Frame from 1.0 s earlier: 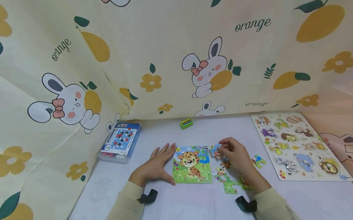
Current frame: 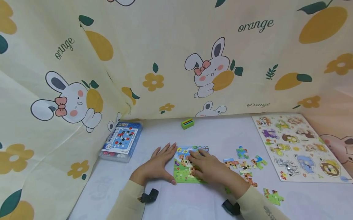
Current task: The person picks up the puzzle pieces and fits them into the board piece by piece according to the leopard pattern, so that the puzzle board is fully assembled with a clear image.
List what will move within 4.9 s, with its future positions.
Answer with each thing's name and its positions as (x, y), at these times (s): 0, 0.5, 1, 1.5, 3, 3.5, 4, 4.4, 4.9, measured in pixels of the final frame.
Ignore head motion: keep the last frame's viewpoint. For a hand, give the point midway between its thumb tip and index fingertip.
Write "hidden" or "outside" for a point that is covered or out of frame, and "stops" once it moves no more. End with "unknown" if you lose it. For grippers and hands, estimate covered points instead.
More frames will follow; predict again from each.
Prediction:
leopard forehead puzzle piece: (231, 163) (231, 163) (231, 163) (231, 163) (230, 158) (220, 156) (203, 157) (194, 156) (192, 153)
right hand: (193, 164) (184, 164) (190, 155) (218, 144) (238, 155) (230, 154) (212, 155) (203, 152) (199, 151)

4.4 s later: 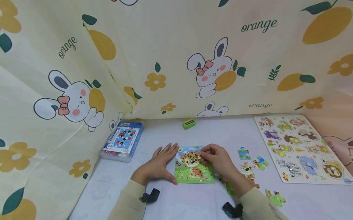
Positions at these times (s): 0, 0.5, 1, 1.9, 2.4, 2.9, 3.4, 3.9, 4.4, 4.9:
blue corner puzzle piece with leaves: (244, 153) (244, 153) (244, 153) (244, 153) (244, 153) (244, 153) (241, 153) (235, 156) (233, 155) (222, 157)
right hand: (204, 153) (201, 152) (207, 147) (257, 137) (248, 145) (244, 153) (242, 152) (235, 155) (233, 153) (228, 151)

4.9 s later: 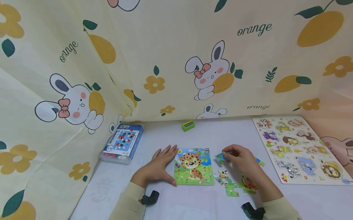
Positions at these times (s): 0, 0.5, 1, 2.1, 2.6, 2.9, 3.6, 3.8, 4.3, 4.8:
blue corner puzzle piece with leaves: (221, 158) (210, 153) (203, 155) stops
puzzle piece with purple flower: (222, 177) (222, 177) (222, 177) (222, 177) (222, 177) (222, 177) (222, 176) (222, 175) (217, 169) (203, 167)
right hand: (226, 152) (218, 153) (209, 153) (219, 148) (235, 150) (229, 162) (225, 174) (225, 173) (222, 166) (209, 167)

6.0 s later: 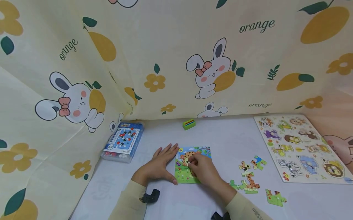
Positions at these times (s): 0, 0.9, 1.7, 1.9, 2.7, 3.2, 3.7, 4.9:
leopard face puzzle piece: (245, 167) (245, 167) (245, 167) (245, 167) (246, 167) (246, 165) (226, 166) (195, 163)
right hand: (192, 164) (200, 160) (248, 153) (257, 154) (246, 168) (249, 162) (231, 163) (200, 159)

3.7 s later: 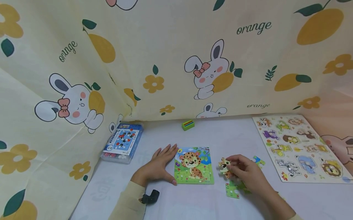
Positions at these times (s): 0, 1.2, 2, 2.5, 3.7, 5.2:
leopard face puzzle piece: (225, 166) (194, 164) stops
blue and green edge puzzle piece: (258, 161) (258, 161) (258, 161) (258, 161) (256, 169) (217, 166)
right hand: (230, 163) (199, 159) (241, 152) (256, 154) (253, 167) (223, 162)

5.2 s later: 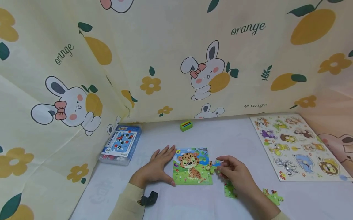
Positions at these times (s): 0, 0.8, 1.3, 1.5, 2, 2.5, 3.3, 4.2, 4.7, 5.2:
blue and green edge puzzle piece: (215, 166) (203, 165) (204, 164) (204, 164) (204, 164) (204, 164) (204, 164) (204, 164) hidden hidden
green grass corner puzzle piece: (230, 191) (230, 191) (230, 191) (230, 191) (230, 191) (231, 190) (228, 186) (210, 174) (193, 172) (181, 174)
right hand: (221, 162) (208, 159) (214, 155) (222, 156) (238, 165) (230, 189) (229, 186) (216, 169) (197, 167) (185, 169)

